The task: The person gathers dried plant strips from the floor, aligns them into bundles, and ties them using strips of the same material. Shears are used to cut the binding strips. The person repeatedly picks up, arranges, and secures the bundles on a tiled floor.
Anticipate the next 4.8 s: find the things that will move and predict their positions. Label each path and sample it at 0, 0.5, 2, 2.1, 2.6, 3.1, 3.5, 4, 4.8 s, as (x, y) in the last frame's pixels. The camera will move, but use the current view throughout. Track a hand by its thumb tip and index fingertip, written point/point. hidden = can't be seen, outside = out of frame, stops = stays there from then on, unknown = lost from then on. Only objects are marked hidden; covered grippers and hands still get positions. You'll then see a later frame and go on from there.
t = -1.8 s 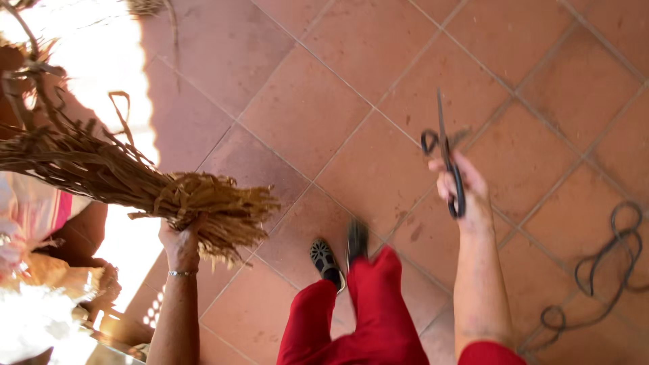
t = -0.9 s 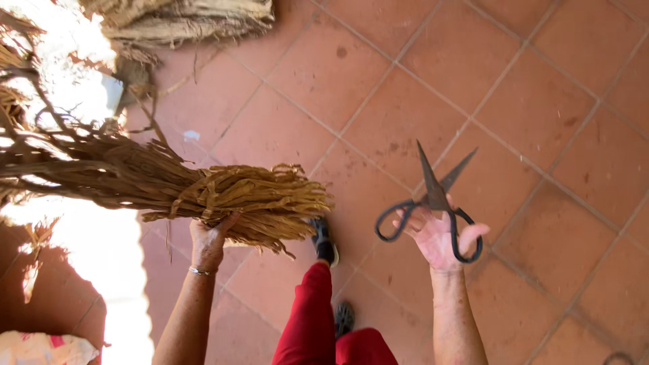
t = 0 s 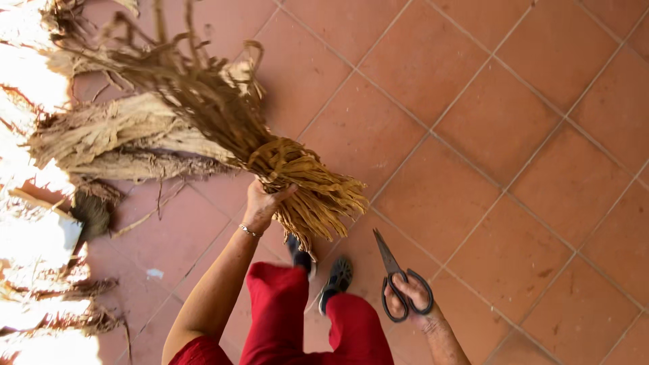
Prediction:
black metal shears: (399, 278) (403, 202) (375, 74) (374, 76) (353, 85) stops
large fanned bundle of dried strips: (248, 144) (322, 23) (318, 8) stops
golden tied bundle of dried strips: hidden hidden (184, 126) (182, 121) (159, 191) (162, 205) stops
thick pale bundle of dried strips: (137, 124) (137, 124) (137, 124) (137, 124) (137, 124) (186, 113) (184, 136) (184, 180) (159, 225)
bundle of broad tan strips: hidden hidden hidden hidden hidden hidden (127, 154) (127, 154) (159, 148)
left hand: (296, 186)/(289, 171) outside (227, 134)/(220, 132) (233, 128)/(225, 121) (204, 198)/(196, 202) (173, 153)/(177, 160) (168, 124)/(145, 146) (147, 176)/(135, 181) (205, 143)/(186, 160)
right hand: (395, 281)/(394, 289) (389, 230)/(400, 209) (376, 87)/(387, 75) (374, 92)/(383, 75) (299, 77)/(294, 67) (243, 117)/(225, 91) (252, 157)/(243, 152) (240, 114)/(237, 106) (264, 138)/(245, 108)

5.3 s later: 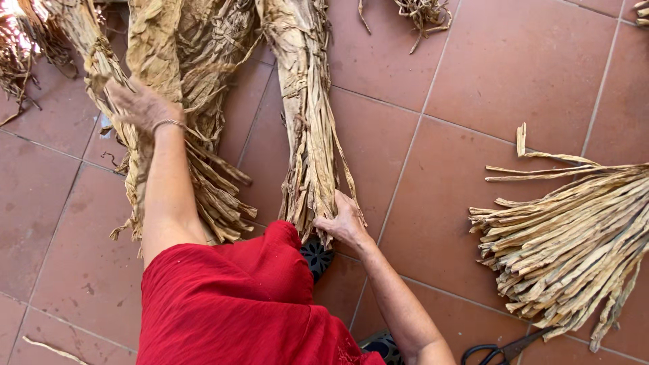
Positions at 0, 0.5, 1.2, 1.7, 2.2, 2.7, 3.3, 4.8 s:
golden tied bundle of dried strips: (211, 76) (211, 76) (272, 10) outside (536, 66) (631, 186) (587, 232) (560, 176)
bundle of broad tan strips: (154, 61) (237, 118) stops
long pale bundle of dried strips: (307, 112) (329, 123) (305, 117) (318, 91) stops
left hand: (159, 101)/(119, 70) (226, 95)/(216, 93) (269, 81)/(249, 79) (262, 13)/outside (495, 12)/outside outside (585, 223)/(596, 192) (589, 162)/(595, 149)
right hand: (319, 216)/(333, 197) (380, 208)/(378, 189) (290, 233)/(295, 203) (406, 180)/(411, 167) (457, 175)/(557, 125) (648, 188)/outside (557, 269)/(560, 246) (504, 348)/(512, 359)

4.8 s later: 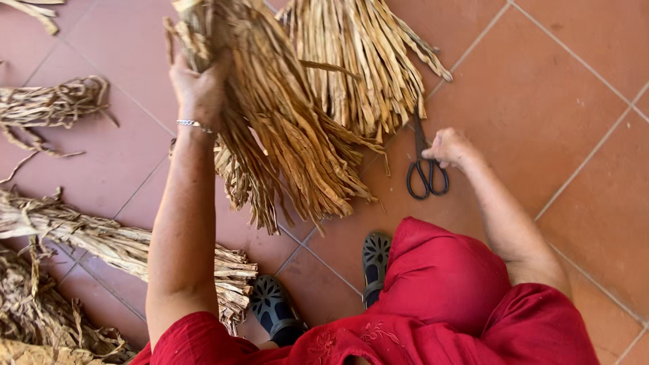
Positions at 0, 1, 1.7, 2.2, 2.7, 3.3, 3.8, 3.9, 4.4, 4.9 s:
black metal shears: (425, 160) (356, 123) (292, 110) (441, 106) (435, 154) stops
golden tied bundle of dried strips: (228, 86) (225, 81) (246, 81) (231, 121) (215, 120) (285, 71) (300, 83) (320, 82) (340, 73) (350, 58)
small tied bundle of dried strips: (299, 137) (300, 129) (326, 159) (303, 127) (334, 154) (334, 154) (334, 154) (334, 154) hidden hidden
left hand: (227, 55)/(220, 43) (240, 94)/(219, 75) (268, 98)/(250, 81) (221, 92)/(218, 84) (190, 74)/(186, 63) (261, 53)/(258, 46) (277, 103)/(277, 84) (290, 108)/(297, 98) (286, 91)/(284, 98) (298, 122)/(299, 95)
right hand: (423, 158)/(435, 154) (373, 122)/(338, 114) (309, 108)/(293, 111) (432, 110)/(443, 105) (341, 122)/(342, 96) (298, 94)/(298, 84) (353, 98)/(350, 53) (341, 67)/(351, 46) (348, 43)/(352, 38) (360, 26)/outside

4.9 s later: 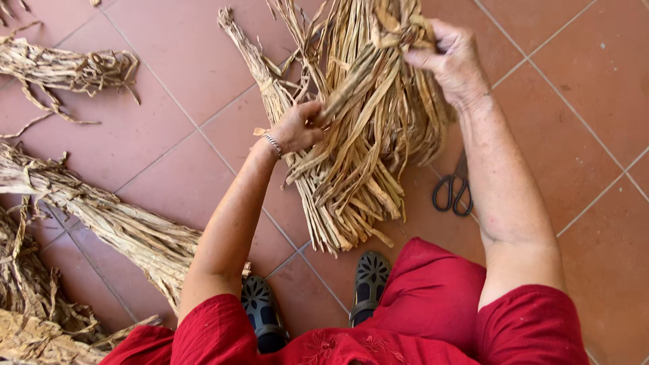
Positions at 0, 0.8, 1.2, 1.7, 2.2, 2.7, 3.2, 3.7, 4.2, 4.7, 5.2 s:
golden tied bundle of dried strips: (385, 81) (387, 105) (404, 98) (390, 79) (374, 37) (290, 74) (262, 77) (194, 52) (145, 34) stops
small tied bundle of dried strips: hidden hidden hidden hidden hidden hidden hidden (306, 120) (343, 127) (326, 107) (322, 107)
left hand: (323, 131)/(328, 107) outside (392, 28)/(374, 5) outside (355, 71)/(357, 64) (285, 30)/(293, 15) (265, 86)/(267, 66) unknown
right hand: (402, 54)/(403, 29) (395, 87)/(401, 44) (400, 38)/(404, 22) (435, 7)/(433, 15) outside (333, 38)/(340, 24) (298, 35)/(303, 24) (277, 73)/(287, 59) (333, 122)/(348, 111) (344, 95)/(349, 88) (347, 115)/(372, 100)

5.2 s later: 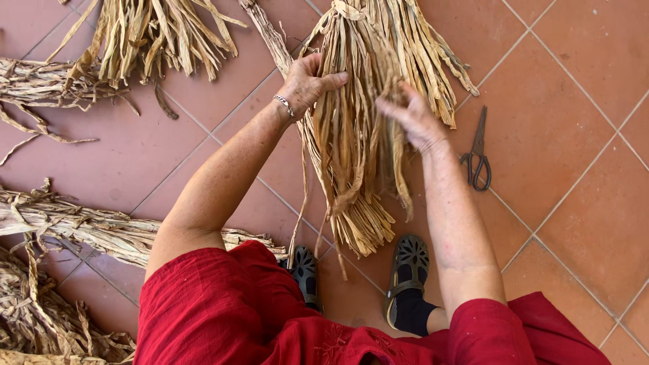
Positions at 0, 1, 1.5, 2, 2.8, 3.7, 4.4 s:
small tied bundle of dried strips: (355, 101) (399, 45) (363, 25) (245, 30) (225, 22) stops
slim tied bundle of dried strips: (324, 162) (324, 162) (324, 162) (324, 162) (345, 145) (336, 127) (354, 133)
left hand: (344, 77)/(340, 66) (357, 109)/(351, 84) (322, 116)/(315, 95) (217, 47)/(182, 19) (359, 127)/(339, 110) (324, 109)/(323, 100) (307, 81)/(322, 42)
right hand: (380, 107)/(396, 87) (407, 50)/(419, 20) (346, 56)/(348, 40) (319, 156)/(336, 134) (344, 186)/(356, 175) (392, 128)/(406, 109) (387, 85)/(386, 68)

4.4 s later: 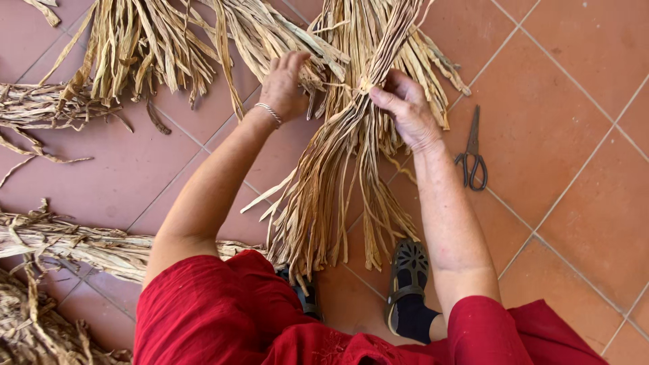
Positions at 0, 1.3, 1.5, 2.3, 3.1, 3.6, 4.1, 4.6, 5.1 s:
large fanned bundle of dried strips: (365, 41) (365, 41) (365, 41) (365, 41) (365, 41) (410, 27) (407, 48) (405, 65) (381, 65)
slim tied bundle of dried strips: (345, 142) (458, 69) (456, 56) (368, 51) outside outside stops
left hand: (298, 92)/(311, 53) (312, 95)/(305, 59) (408, 99)/(397, 25) (341, 33)/(335, 22) (410, 73)/(390, 29) (361, 106)/(316, 89) (360, 113)/(344, 108) (324, 134)/(296, 119) (325, 143)/(312, 141)
right hand: (374, 94)/(373, 76) outside outside (393, 105)/(397, 84) (479, 82)/(499, 61) (427, 78)/(441, 67) (399, 101)/(406, 89) (433, 95)/(458, 67) (398, 101)/(423, 62)

